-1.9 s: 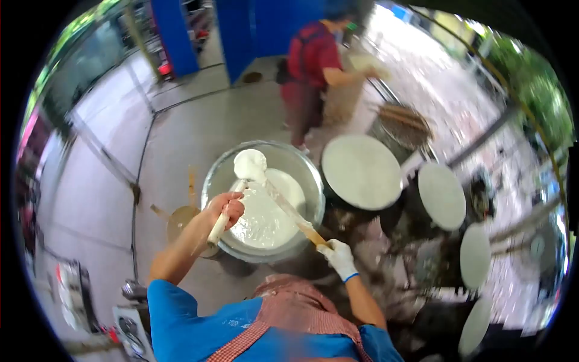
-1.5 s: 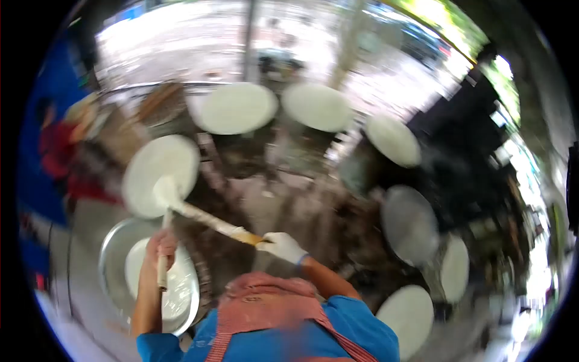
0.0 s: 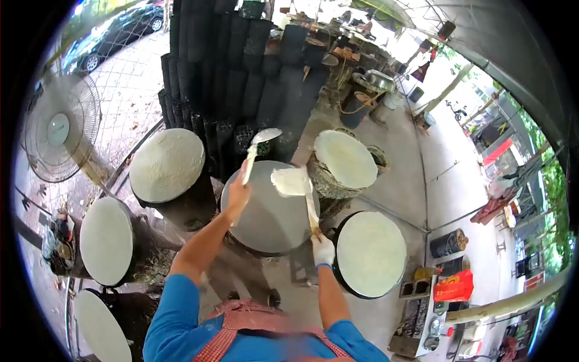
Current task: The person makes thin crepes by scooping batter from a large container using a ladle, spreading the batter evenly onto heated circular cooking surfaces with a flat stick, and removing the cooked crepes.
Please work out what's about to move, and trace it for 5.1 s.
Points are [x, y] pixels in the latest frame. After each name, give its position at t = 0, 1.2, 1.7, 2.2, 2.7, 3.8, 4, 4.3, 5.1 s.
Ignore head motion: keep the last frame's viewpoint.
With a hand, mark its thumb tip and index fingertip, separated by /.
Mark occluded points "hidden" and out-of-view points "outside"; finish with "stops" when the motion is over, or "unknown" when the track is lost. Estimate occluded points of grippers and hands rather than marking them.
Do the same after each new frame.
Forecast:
metal ladle with pale handle: [251, 158] [212, 239] [202, 266] [198, 287] [201, 297] [182, 317] [180, 324] [174, 327] [198, 313]
flat wooden spreading stick: [310, 204] [272, 200] [291, 181] [267, 191] [259, 207] [255, 261] [286, 258] [283, 255] [306, 234]
left hand: [247, 188]/[245, 165] [213, 270]/[207, 251] [212, 292]/[200, 279] [215, 307]/[200, 296] [220, 318]/[206, 307] [189, 335]/[180, 322] [181, 344]/[184, 330] [180, 346]/[183, 331] [197, 328]/[205, 321]
right hand: [310, 234]/[312, 232] [297, 224]/[294, 223] [309, 205]/[306, 206] [299, 200]/[295, 200] [299, 209]/[294, 209] [272, 292]/[276, 289] [286, 292]/[290, 291] [291, 285]/[294, 284] [311, 265]/[313, 265]

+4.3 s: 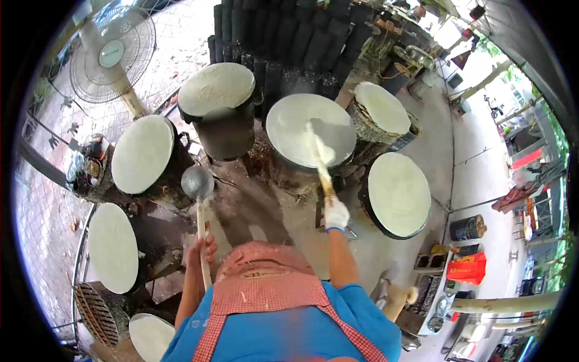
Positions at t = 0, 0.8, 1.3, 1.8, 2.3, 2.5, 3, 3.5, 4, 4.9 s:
metal ladle with pale handle: [200, 215] [228, 207] [249, 205] [218, 208] [227, 192] [245, 156] [283, 143] [224, 179] [214, 307] [233, 342]
flat wooden spreading stick: [321, 165] [344, 153] [351, 117] [338, 146] [325, 131] [345, 138] [312, 159] [248, 156] [171, 234] [181, 306]
left hand: [199, 237]/[208, 224] [223, 223]/[233, 216] [245, 223]/[253, 215] [216, 222]/[215, 230] [225, 204]/[224, 210] [246, 167]/[242, 173] [287, 152]/[286, 158] [227, 186]/[231, 184] [222, 305]/[226, 309] [238, 339]/[240, 340]
right hand: [325, 195]/[326, 197] [345, 182]/[346, 185] [357, 140]/[357, 142] [338, 171]/[337, 170] [344, 159]/[346, 160] [351, 168]/[354, 170] [324, 192]/[328, 191] [282, 182]/[286, 173] [212, 226]/[213, 223] [201, 281]/[202, 276]

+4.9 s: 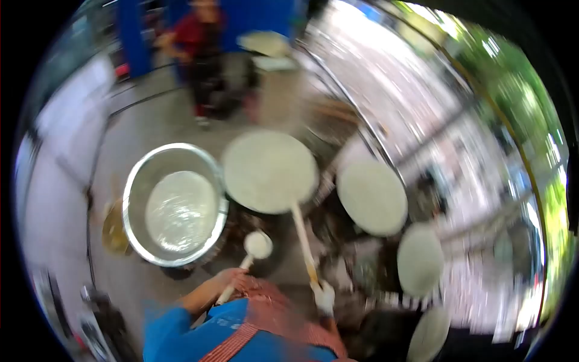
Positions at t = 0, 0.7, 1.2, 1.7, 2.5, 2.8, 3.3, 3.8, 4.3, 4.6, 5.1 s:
metal ladle with pale handle: [246, 263] [299, 243] [353, 195] [352, 183] [328, 253] [353, 294] [386, 323] [392, 325] [390, 328] [388, 330] [389, 320]
flat wooden spreading stick: [304, 243] [364, 264] [373, 215] [373, 217] [381, 265] [406, 340] outside outside outside outside [398, 353]
left hand: [246, 269]/[245, 273] [296, 245]/[299, 249] [358, 201]/[354, 201] [349, 185]/[351, 189] [312, 254]/[309, 259] [344, 291]/[349, 299] [381, 319]/[382, 328] [387, 323]/[389, 328] [385, 326]/[388, 331] [384, 328]/[386, 334] [384, 320]/[386, 324]
right hand: [314, 283]/[316, 283] [358, 298]/[358, 297] [370, 247]/[371, 244] [372, 242]/[373, 243] [372, 293]/[370, 291] [383, 357]/[382, 358] outside outside outside outside outside

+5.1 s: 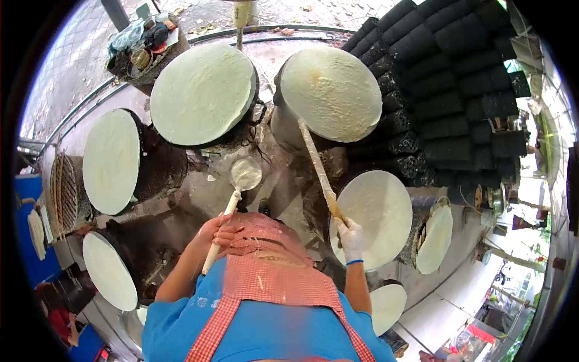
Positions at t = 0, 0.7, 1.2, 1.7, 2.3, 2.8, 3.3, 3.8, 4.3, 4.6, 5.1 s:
metal ladle with pale handle: [233, 203] [227, 168] [225, 170] [227, 167] [270, 191] [319, 210] [313, 221] [296, 244] [187, 338] [178, 357] [191, 340]
flat wooden spreading stick: [319, 169] [295, 114] [261, 83] [385, 9] [536, 169] [517, 232] [477, 297] [450, 283] [190, 223] [153, 333] [172, 343]
thin round crepe with browned spot: [330, 94] [330, 94] [330, 94] [361, 68] [473, 148] [462, 262] [452, 249] [436, 242] stops
left hand: [227, 214]/[236, 210] [217, 179]/[222, 182] [214, 179]/[220, 179] [218, 177]/[211, 181] [260, 197]/[252, 207] [304, 212]/[315, 218] [300, 224]/[310, 229] [285, 252]/[291, 258] [195, 341]/[199, 343] [187, 361]/[182, 354] [187, 336]/[188, 335]
right hand: [338, 220]/[337, 219] [302, 160]/[313, 159] [307, 112]/[314, 107] [388, 58]/[393, 62] [520, 170]/[519, 173] [504, 245]/[501, 247] [465, 283]/[463, 283] [435, 257]/[434, 257] [251, 248]/[249, 237] [154, 329]/[150, 321] [166, 336]/[161, 329]

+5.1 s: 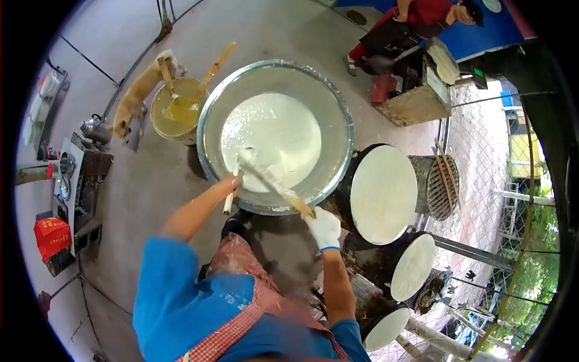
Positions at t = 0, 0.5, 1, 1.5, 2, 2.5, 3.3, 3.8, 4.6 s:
metal ladle with pale handle: [237, 172] [296, 200] [331, 220] [387, 316] outside outside [369, 361] [368, 358] [373, 359]
flat wooden spreading stick: [276, 187] [333, 225] [339, 224] [365, 325] outside outside outside outside outside
left hand: [247, 175]/[248, 178] [290, 202]/[288, 212] [317, 226]/[303, 240] [386, 312]/[385, 319] outside outside [370, 353]/[372, 358] [366, 352]/[371, 353] outside/[370, 356]
right hand: [302, 218]/[311, 219] [339, 262]/[350, 251] [339, 268]/[338, 261] [343, 345]/[341, 341] outside outside outside outside outside

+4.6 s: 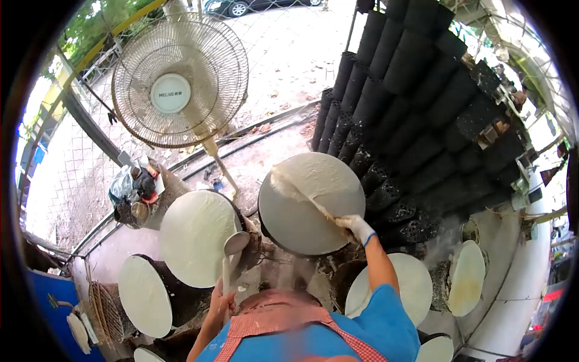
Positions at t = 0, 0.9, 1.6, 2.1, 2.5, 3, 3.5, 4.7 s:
metal ladle with pale handle: [226, 267] [213, 287] [203, 298] [194, 312] [186, 310] [213, 298] [211, 296] [257, 236]
flat wooden spreading stick: [309, 200] [302, 213] [356, 270] [310, 274] [320, 261] [335, 247] [360, 200] [329, 244]
left hand: [234, 294]/[226, 277] [225, 313]/[215, 295] [208, 321]/[202, 302] [197, 336]/[195, 316] [191, 335]/[189, 317] [207, 322]/[212, 305] [207, 317]/[211, 308] [260, 250]/[257, 245]
right hand: [340, 222]/[336, 221] [342, 221]/[339, 220] [377, 294]/[375, 292] [307, 299]/[313, 296] [317, 288]/[322, 286] [327, 269]/[331, 268] [350, 225]/[351, 227] [343, 272]/[349, 270]

